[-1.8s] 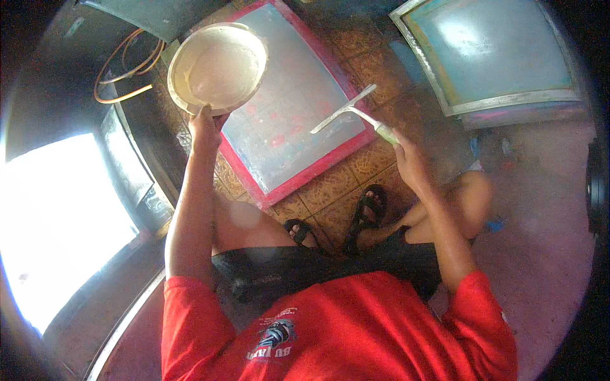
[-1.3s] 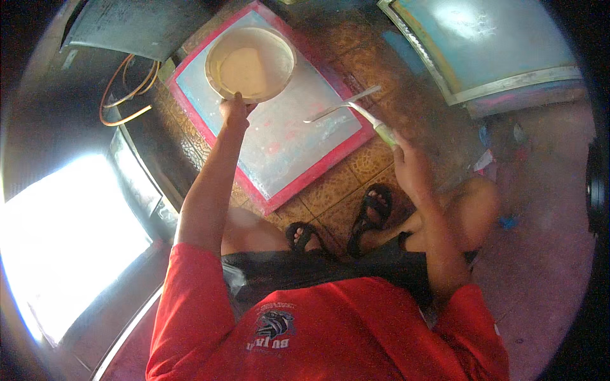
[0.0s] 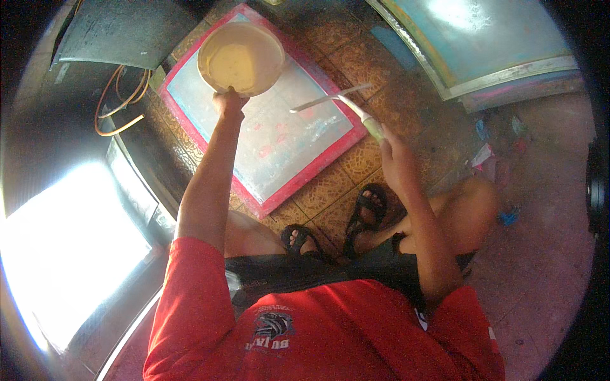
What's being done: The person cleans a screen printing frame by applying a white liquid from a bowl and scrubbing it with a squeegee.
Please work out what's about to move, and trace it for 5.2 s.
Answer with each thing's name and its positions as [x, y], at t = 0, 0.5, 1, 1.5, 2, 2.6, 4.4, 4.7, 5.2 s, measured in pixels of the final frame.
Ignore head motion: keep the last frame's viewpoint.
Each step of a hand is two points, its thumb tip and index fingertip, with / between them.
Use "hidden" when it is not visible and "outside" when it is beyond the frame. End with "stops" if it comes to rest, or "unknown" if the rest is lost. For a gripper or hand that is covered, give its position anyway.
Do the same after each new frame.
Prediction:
cream plastic bowl: [241, 60] [174, 105] [153, 144] [167, 117] [168, 115] [164, 116] [132, 166] stops
white squeegee with green grip: [348, 102] [238, 44] [235, 56] [312, 83] [360, 129] [332, 89] [160, 125] [165, 108] [184, 60]
left hand: [230, 88]/[227, 85] [173, 146]/[174, 137] [161, 181]/[163, 176] [172, 152]/[172, 147] [173, 146]/[174, 139] [169, 143]/[169, 137] [147, 195]/[146, 191] [153, 201]/[148, 199] [150, 198]/[150, 192]
right hand: [384, 142]/[386, 129] [279, 42]/[272, 34] [288, 43]/[283, 39] [372, 85]/[360, 74] [417, 125]/[402, 114] [403, 97]/[392, 84] [208, 91]/[202, 88] [218, 69]/[214, 67] [245, 41]/[245, 36]

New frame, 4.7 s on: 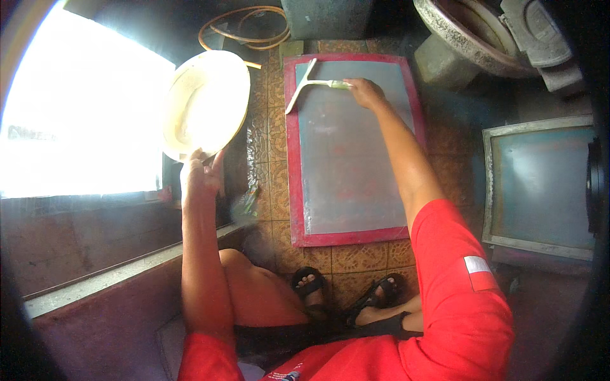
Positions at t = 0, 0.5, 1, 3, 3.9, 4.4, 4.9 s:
cream plastic bowl: [206, 106] [211, 104] [224, 98] [257, 98] [238, 92] [230, 96] [207, 93]
white squeegee with green grip: [315, 82] [371, 62] [371, 73] [438, 290] stops
screen printing frame with turquoise and yellow mesh edging: [547, 185] [547, 185] [547, 185] [580, 192] [561, 130] [527, 143] [493, 154]
left hand: [204, 153]/[198, 147] [205, 148]/[206, 143] [221, 140]/[218, 136] [259, 134]/[255, 129] [250, 125]/[242, 126] [228, 128]/[228, 121] [208, 128]/[208, 122]
right hand: [350, 87]/[346, 82] [388, 84]/[389, 80] [379, 95]/[382, 92] unknown

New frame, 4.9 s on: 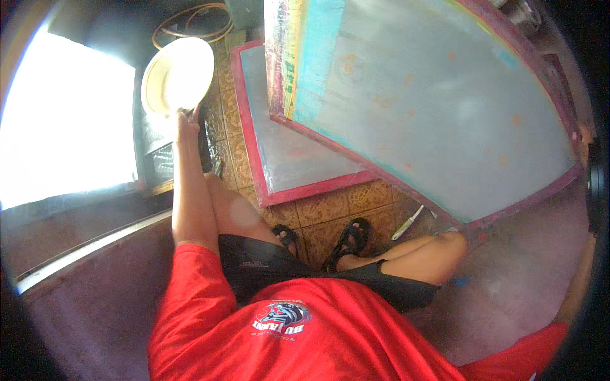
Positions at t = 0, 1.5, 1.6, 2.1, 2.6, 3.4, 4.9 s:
cream plastic bowl: [178, 78] [167, 91] [167, 91] [171, 91] [182, 86] [207, 55] [202, 54]
screen printing frame with turquoise and yellow mesh edging: [429, 105] [303, 113] stops
left hand: [182, 109]/[181, 104] [170, 119]/[169, 114] [170, 120]/[168, 115] [173, 120]/[171, 116] [181, 113]/[178, 110] [203, 76]/[201, 74] [196, 73]/[196, 74]
right hand: [557, 127]/[564, 122] [383, 143]/[380, 151] [384, 140]/[383, 148] [378, 142]/[385, 145] [385, 143]/[390, 145] [410, 231]/[408, 233] [419, 230]/[418, 228]

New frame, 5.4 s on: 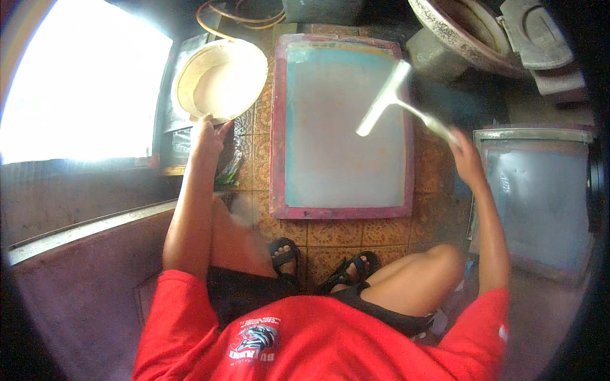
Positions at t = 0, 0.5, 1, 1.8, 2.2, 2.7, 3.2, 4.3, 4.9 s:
cream plastic bowl: [220, 81] [192, 99] [198, 97] [216, 83] [230, 74] [254, 51] [262, 43] [251, 49] [197, 95]
white squeegee with green grip: [407, 107] [291, 60] [336, 60] [407, 63] [381, 59] [435, 150] [438, 161] [401, 123] [312, 61]
left hand: [209, 114]/[211, 113] [189, 140]/[190, 136] [198, 148]/[191, 140] [209, 127]/[207, 119] [228, 114]/[223, 107] [250, 71]/[247, 68] [258, 61]/[249, 63] [252, 87]/[240, 85] [192, 139]/[191, 133]
right hand: [453, 144]/[453, 131] [329, 47]/[328, 45] [380, 56]/[377, 52] [445, 86]/[444, 82] [410, 89]/[412, 87] [464, 203]/[461, 200] [460, 216]/[460, 210] [443, 153]/[444, 142] [354, 58]/[353, 54]

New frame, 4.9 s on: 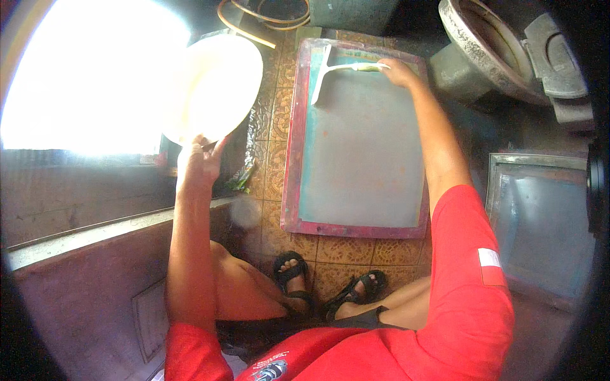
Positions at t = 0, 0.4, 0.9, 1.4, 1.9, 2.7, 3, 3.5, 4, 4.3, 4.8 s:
cream plastic bowl: [212, 90] [213, 83] [222, 75] [226, 78] [238, 74] [251, 80] [256, 98] [260, 110] stops
white squeegee with green grip: [339, 67] [397, 78] [360, 51] [344, 67] [344, 93] [385, 154] [401, 159] [400, 156] [396, 156] [396, 154] [375, 92]
left hand: [202, 139]/[201, 131] [205, 128]/[208, 126] [218, 116]/[219, 111] [218, 110]/[219, 105] [233, 102]/[231, 100] [238, 109]/[239, 105] [243, 125]/[241, 119] [244, 137]/[240, 127] [246, 139]/[241, 128] [247, 140]/[242, 128] [239, 141]/[234, 128]
right hand: [379, 68]/[378, 64] [433, 90]/[431, 87] [371, 64]/[376, 70] [349, 82]/[359, 86] [352, 118]/[361, 121] [409, 187]/[414, 178] [425, 197]/[431, 189] [422, 193]/[427, 185] [420, 192]/[425, 183] [418, 189]/[423, 180] [394, 110]/[398, 110]

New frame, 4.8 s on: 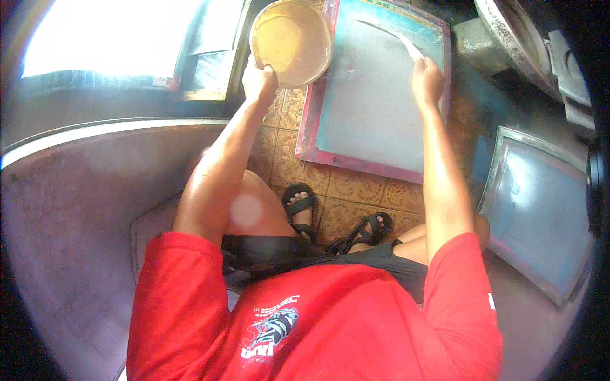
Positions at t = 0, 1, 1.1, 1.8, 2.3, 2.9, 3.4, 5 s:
cream plastic bowl: [291, 43] [278, 20] [279, 19] [287, 29] [283, 33] [287, 35] [290, 37] outside
white squeegee with green grip: [404, 41] [369, 49] [369, 52] [389, 82] [364, 100] [353, 122] [352, 131] [437, 256]
left hand: [266, 67]/[261, 55] [264, 39]/[256, 36] [265, 39]/[258, 35] [272, 34]/[274, 34] [267, 34]/[269, 31] [274, 31]/[279, 29] [273, 30]/[276, 28] [252, 25]/[257, 28]
right hand: [420, 59]/[423, 61] [376, 77]/[386, 72] [376, 83]/[386, 76] [436, 95]/[432, 84] [411, 112]/[405, 100] [401, 137]/[398, 122] [400, 148]/[398, 135] [531, 257]/[524, 261]

